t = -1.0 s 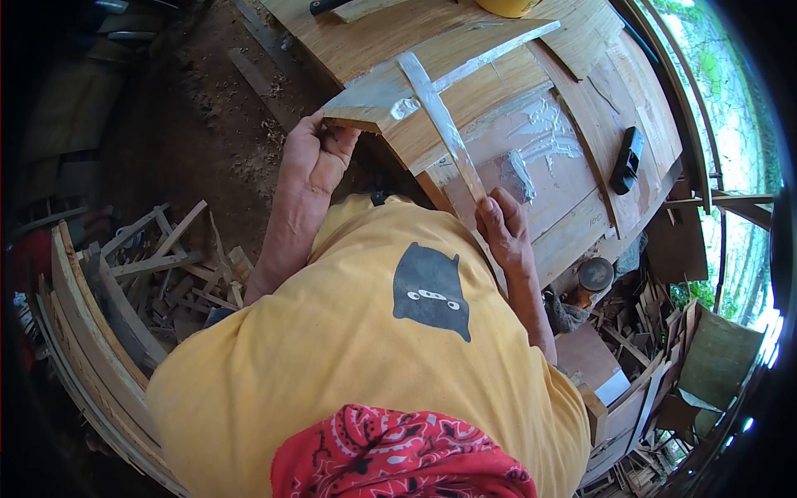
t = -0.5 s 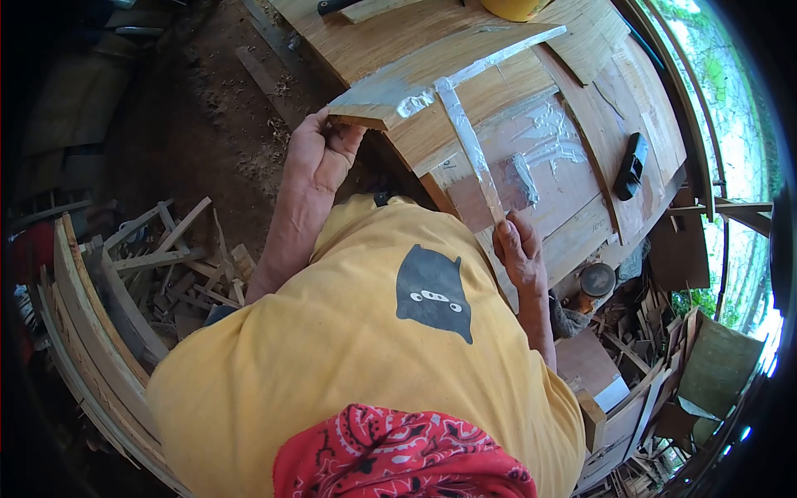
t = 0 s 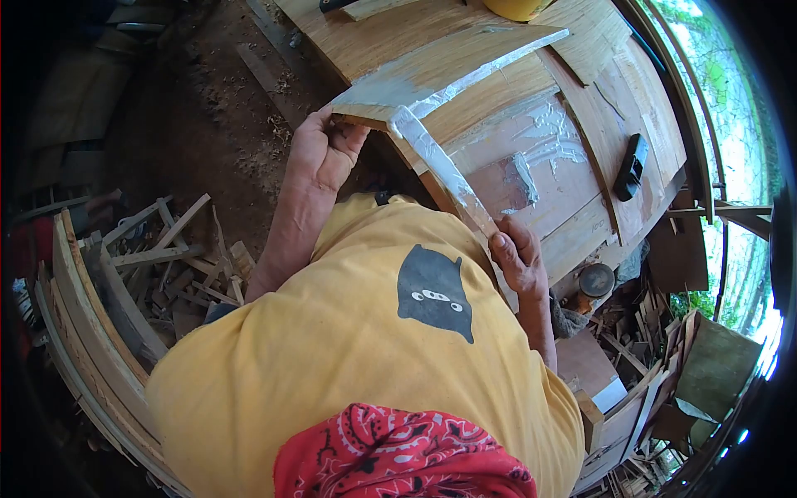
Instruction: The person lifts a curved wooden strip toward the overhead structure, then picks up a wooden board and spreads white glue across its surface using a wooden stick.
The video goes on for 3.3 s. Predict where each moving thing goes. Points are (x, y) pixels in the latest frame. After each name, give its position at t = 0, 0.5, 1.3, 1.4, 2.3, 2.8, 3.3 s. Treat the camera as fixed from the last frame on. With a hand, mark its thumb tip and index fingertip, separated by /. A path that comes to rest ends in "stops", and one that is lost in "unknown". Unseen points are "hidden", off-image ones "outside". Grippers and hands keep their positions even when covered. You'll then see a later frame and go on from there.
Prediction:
glue-coated wooden board: (442, 71) (440, 78) (445, 89) (444, 91) (472, 96) (436, 92) (418, 92)
flat wooden glue-spreading stick: (446, 172) (529, 147) (499, 167) (519, 172) (512, 170) (505, 178) (534, 132)
left hand: (329, 107)/(344, 101) (327, 107)/(348, 100) (333, 94)/(358, 90) (337, 90)/(361, 86) (378, 77)/(392, 67) (339, 80)/(354, 76) (311, 96)/(324, 96)
right hand: (493, 235)/(498, 247) (568, 222)/(567, 238) (568, 246)/(578, 255) (576, 254)/(584, 262) (538, 253)/(552, 257) (532, 251)/(532, 261) (547, 181)/(545, 191)

